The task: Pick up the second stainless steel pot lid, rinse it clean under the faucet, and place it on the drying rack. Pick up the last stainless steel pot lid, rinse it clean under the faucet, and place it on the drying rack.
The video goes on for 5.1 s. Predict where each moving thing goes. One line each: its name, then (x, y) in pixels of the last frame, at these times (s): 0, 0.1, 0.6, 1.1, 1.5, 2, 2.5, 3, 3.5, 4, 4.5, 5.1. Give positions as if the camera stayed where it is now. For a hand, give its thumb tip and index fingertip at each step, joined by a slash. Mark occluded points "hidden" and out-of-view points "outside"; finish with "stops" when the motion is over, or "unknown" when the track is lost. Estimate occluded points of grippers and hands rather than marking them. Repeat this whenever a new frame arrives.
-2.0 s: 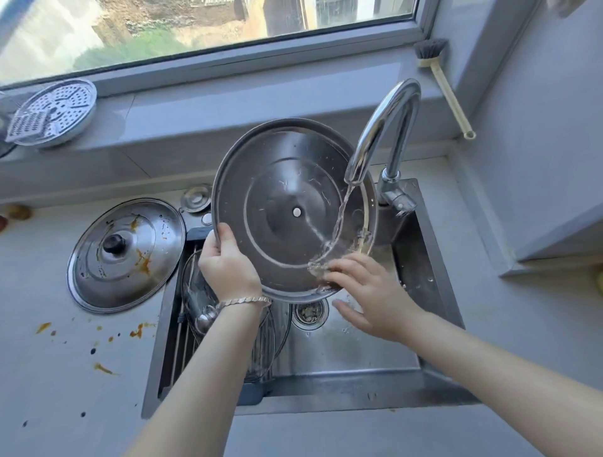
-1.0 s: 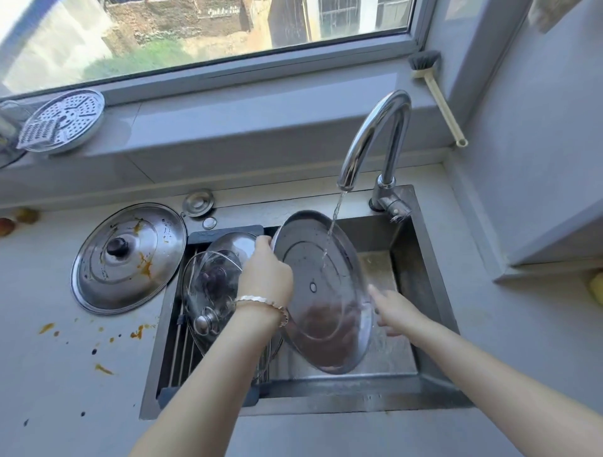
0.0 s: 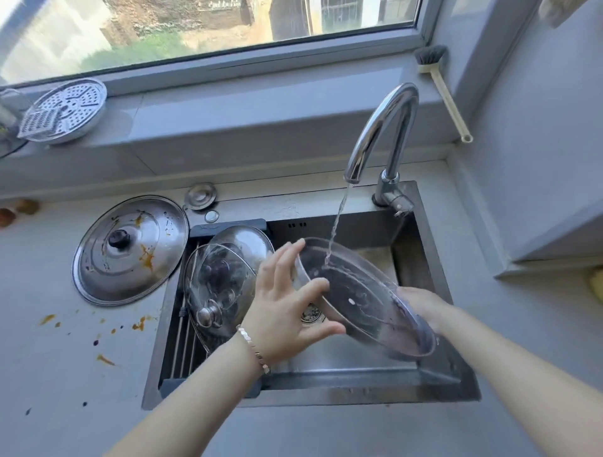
steel pot lid with white knob: (363, 300) (366, 301) (325, 280) (346, 258) (322, 291) (329, 295) (354, 304) (279, 275) (220, 271) (208, 267) stops
large steel pot lid with black knob: (130, 250) (130, 250) (130, 250) (130, 250) (130, 250) (130, 250) (130, 250) (130, 250) (130, 250) (130, 250) (129, 250) (88, 250)
left hand: (344, 315)/(327, 288) (340, 309)/(315, 300) (264, 254)/(278, 264) (322, 212)/(322, 237) (302, 236)/(293, 265) (292, 242)/(307, 274) (269, 307)/(275, 311) (175, 310)/(179, 309) (124, 311)/(123, 313) (120, 287)/(127, 285) (122, 237)/(118, 232) (66, 223)/(50, 222)
right hand: (388, 292)/(384, 302) (398, 292)/(402, 302) (399, 239)/(395, 247) (394, 219)/(393, 208) (381, 226)/(388, 211) (348, 282)/(351, 280) (367, 290)/(384, 306) (229, 263)/(241, 232) (172, 261)/(185, 260) (147, 240)/(165, 229) (178, 210)/(185, 211) (160, 218)/(175, 227)

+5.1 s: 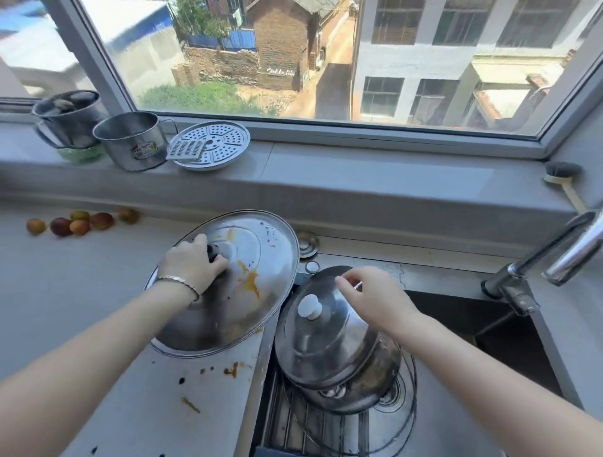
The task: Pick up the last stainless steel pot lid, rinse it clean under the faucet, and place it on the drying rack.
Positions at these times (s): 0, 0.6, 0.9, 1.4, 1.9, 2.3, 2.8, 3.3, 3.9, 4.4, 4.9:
large steel pot lid with black knob: (224, 283) (449, 386) (507, 415) (476, 377) (497, 367) (510, 370) (531, 376) (522, 361) (534, 387) (518, 372) (529, 373)
chrome faucet handle: (521, 300) (521, 300) (521, 300) (531, 301) (525, 300) (538, 301) (592, 308) (592, 308) (592, 308) (560, 303) (542, 302)
left hand: (218, 252)/(201, 248) (489, 348)/(425, 301) (431, 323)/(439, 351) (413, 303)/(393, 325) (428, 296)/(426, 324) (439, 296)/(438, 323) (453, 303)/(483, 347) (452, 295)/(481, 340) (466, 313)/(481, 364) (453, 302)/(469, 349) (460, 301)/(477, 346)
right hand: (336, 273)/(337, 283) (551, 347)/(524, 375) (597, 371)/(559, 389) (526, 297)/(528, 328) (524, 308)/(512, 311) (526, 310)/(518, 329) (492, 340)/(472, 296) (470, 313)/(457, 278) (492, 287)/(477, 301) (525, 313)/(530, 327) (520, 310)/(515, 325)

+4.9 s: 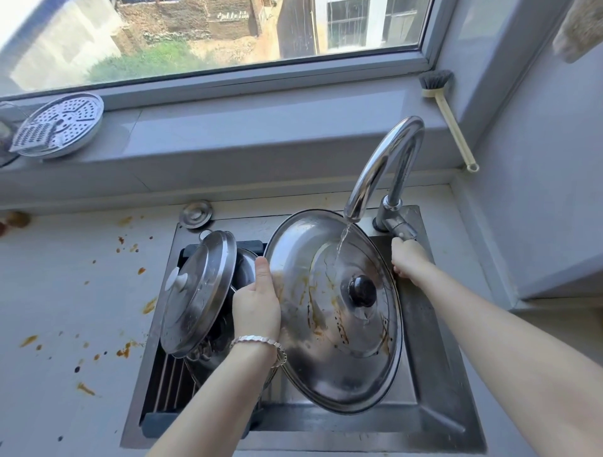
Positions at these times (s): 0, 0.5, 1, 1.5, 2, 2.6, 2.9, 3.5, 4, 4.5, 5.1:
large steel pot lid with black knob: (333, 310) (345, 312) (338, 315) (333, 322) (320, 288) (290, 272) (303, 282) (305, 302) (355, 342) (431, 343) (358, 347)
left hand: (262, 252)/(266, 296) (271, 251)/(293, 293) (262, 253)/(290, 292) (266, 260)/(278, 309) (234, 246)/(260, 280) (189, 245)/(210, 268) (207, 255)/(222, 270) (212, 270)/(240, 311) (320, 313)/(327, 315) (333, 325)/(328, 341) (260, 321)/(272, 352)
right hand: (397, 241)/(391, 256) (302, 250)/(316, 225) (275, 274)/(279, 235) (325, 231)/(343, 234) (273, 320)/(273, 274) (316, 326)/(314, 280) (305, 319)/(324, 265) (359, 275)/(364, 266) (326, 357)/(335, 324) (455, 278)/(447, 271) (402, 307)/(416, 274)

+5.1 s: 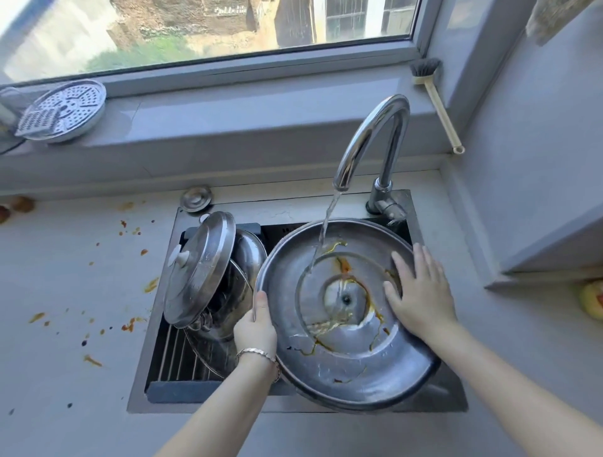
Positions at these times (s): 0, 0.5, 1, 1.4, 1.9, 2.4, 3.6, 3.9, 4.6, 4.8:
large steel pot lid with black knob: (349, 313) (348, 306) (331, 292) (312, 274) (285, 280) (337, 295) (290, 266) (343, 303) (362, 305) (358, 307)
left hand: (258, 289)/(269, 318) (254, 286)/(259, 320) (240, 278)/(250, 313) (225, 269)/(233, 310) (223, 247)/(220, 294) (255, 254)/(250, 298) (215, 237)/(213, 288) (262, 284)/(269, 315) (296, 316)/(291, 316) (294, 313)/(300, 322)
right hand: (390, 277)/(404, 248) (328, 280)/(339, 240) (302, 312)/(305, 260) (318, 331)/(321, 276) (324, 317)/(341, 289) (296, 235)/(320, 207) (360, 257)/(378, 252) (402, 277)/(403, 297) (419, 277)/(426, 287) (407, 282)/(427, 281)

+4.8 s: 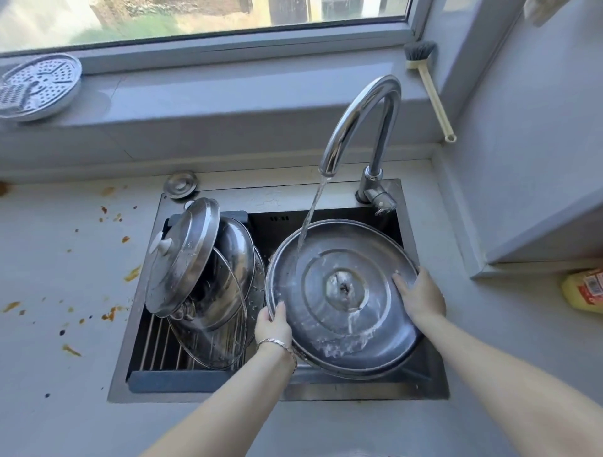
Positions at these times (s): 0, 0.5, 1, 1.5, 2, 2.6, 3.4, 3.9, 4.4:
large steel pot lid with black knob: (345, 297) (312, 290) (376, 293) (351, 304) (296, 246) (275, 271) (328, 288) (304, 296) (234, 314)
left hand: (280, 303)/(285, 311) (283, 254)/(275, 259) (313, 265)/(318, 278) (271, 274)/(285, 288) (208, 224)/(222, 233) (237, 227)/(240, 228) (264, 263)/(275, 270) (224, 313)/(229, 303) (110, 342)/(118, 330)
right hand: (395, 272)/(414, 271) (346, 278)/(343, 278) (418, 252)/(407, 262) (427, 286)/(411, 293) (361, 254)/(350, 262) (358, 207)/(359, 195) (341, 271)/(339, 272) (316, 265)/(318, 264) (197, 283)/(222, 255)

